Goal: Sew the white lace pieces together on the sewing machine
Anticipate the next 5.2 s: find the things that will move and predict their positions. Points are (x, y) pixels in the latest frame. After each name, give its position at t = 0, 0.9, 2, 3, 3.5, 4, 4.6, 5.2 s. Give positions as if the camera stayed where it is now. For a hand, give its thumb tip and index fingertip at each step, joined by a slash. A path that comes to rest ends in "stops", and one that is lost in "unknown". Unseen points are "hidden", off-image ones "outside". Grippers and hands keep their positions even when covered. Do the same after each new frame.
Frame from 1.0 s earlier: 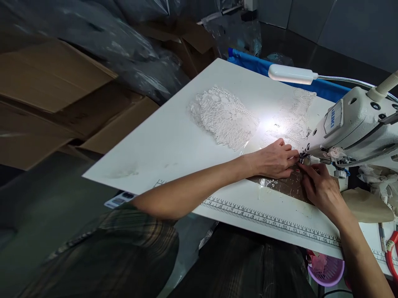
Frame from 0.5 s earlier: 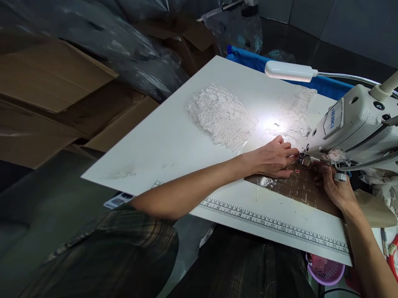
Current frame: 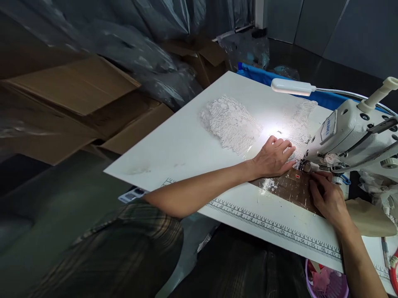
white lace piece: hidden (236, 128) (294, 202) (281, 184) (279, 186) (278, 187) (278, 184) (284, 175)
left hand: (295, 161)/(292, 150) (247, 144)/(242, 145) (296, 200)/(294, 199) (297, 167)/(298, 169) (291, 181)/(290, 180) (296, 178)/(292, 179) (296, 171)/(291, 172) (287, 190)/(284, 184)
right hand: (311, 181)/(306, 173) (308, 183)/(304, 175) (310, 196)/(298, 175) (303, 186)/(299, 175) (308, 181)/(302, 174) (294, 191)/(293, 178) (291, 181)/(291, 183) (301, 179)/(297, 172)

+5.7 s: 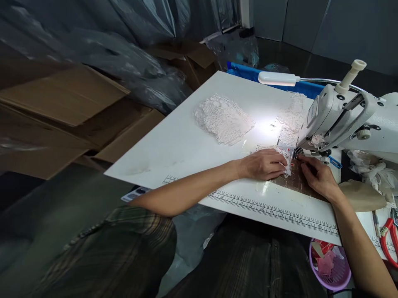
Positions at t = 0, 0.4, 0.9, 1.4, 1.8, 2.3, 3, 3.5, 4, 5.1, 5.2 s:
left hand: (284, 171)/(283, 172) (284, 166)/(284, 166) (283, 169)/(281, 172) (284, 170)/(285, 171) (283, 173)/(283, 175) (286, 174)/(285, 175) (286, 167)/(282, 163) (284, 170)/(284, 164) (285, 170)/(289, 160) (289, 165)/(290, 161) (289, 164)/(291, 160)
right hand: (301, 165)/(296, 158) (299, 169)/(290, 162) (295, 178)/(284, 176) (298, 171)/(288, 162) (298, 172)/(288, 162) (297, 172)/(288, 162) (298, 178)/(286, 174) (298, 178)/(285, 174) (298, 178)/(285, 173) (298, 175)/(286, 169) (297, 175)/(287, 169)

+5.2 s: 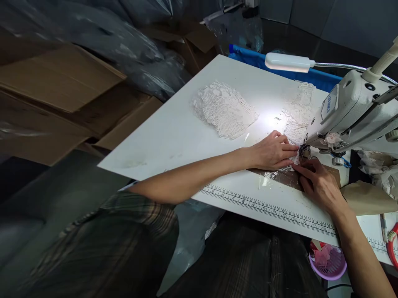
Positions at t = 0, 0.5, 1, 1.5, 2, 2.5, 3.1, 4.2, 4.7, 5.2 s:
white lace piece: (286, 153) (287, 153) (288, 146) (290, 148) (289, 148) (289, 145) (290, 146) (291, 141) (291, 141) (292, 138)
right hand: (302, 173)/(291, 166) (301, 173)/(291, 166) (303, 172)/(292, 166) (303, 171)/(292, 165) (303, 172)/(292, 166) (303, 169)/(294, 159) (312, 165)/(306, 157) (301, 171)/(293, 162) (327, 161)/(318, 156) (345, 155)/(341, 160)

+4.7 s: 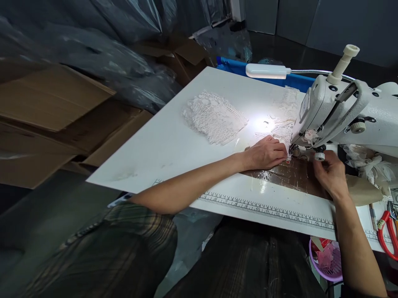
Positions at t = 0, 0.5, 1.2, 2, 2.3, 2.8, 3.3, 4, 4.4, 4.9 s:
white lace piece: (280, 142) (280, 139) (280, 133) (281, 132) (281, 132) (282, 147) (280, 150) (281, 140) stops
blue thread snips: hidden hidden (295, 160) (293, 153) (292, 160) (309, 154) stops
left hand: (286, 157)/(285, 159) (283, 154)/(286, 159) (287, 151)/(291, 141) (282, 150)/(291, 136) (284, 152)/(293, 138) (285, 144)/(286, 146) (281, 159)/(277, 163) (286, 150)/(287, 154) (284, 156)/(285, 160) (284, 154)/(284, 159)
right hand: (315, 158)/(307, 154) (332, 151)/(329, 156) (296, 156)/(302, 161) (289, 152)/(296, 157) (284, 159)/(291, 160) (317, 160)/(316, 156) (307, 159)/(303, 159) (295, 167)/(288, 160) (294, 169)/(287, 161) (303, 159)/(296, 156)

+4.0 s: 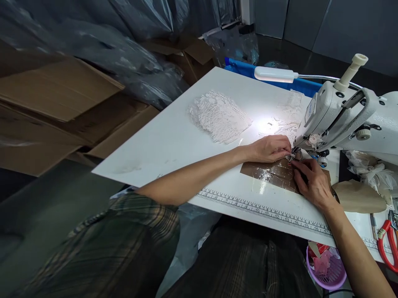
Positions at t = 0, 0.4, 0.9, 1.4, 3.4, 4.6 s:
white lace piece: (284, 142) (283, 143) (284, 142) (283, 143) (282, 134) (288, 132)
left hand: (288, 153)/(289, 157) (286, 159)/(287, 162) (286, 157)/(286, 161) (287, 159)/(285, 164) (287, 154)/(286, 147) (231, 130)/(226, 130)
right hand: (296, 170)/(290, 163) (295, 172)/(289, 164) (305, 163)/(298, 159) (297, 169)/(289, 161) (306, 165)/(304, 159) unknown

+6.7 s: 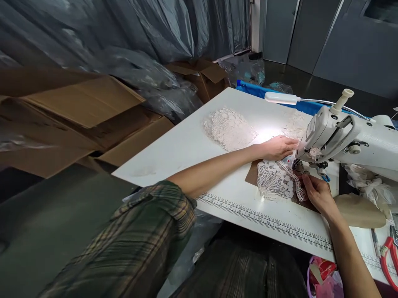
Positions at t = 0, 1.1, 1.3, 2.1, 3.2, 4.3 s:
white lace piece: (280, 179) (275, 170) (275, 172) stops
right hand: (301, 174)/(294, 183) (295, 182)/(292, 180) (302, 178)/(298, 176) (295, 183)/(289, 173) (298, 181)/(293, 171) (298, 184)/(289, 176)

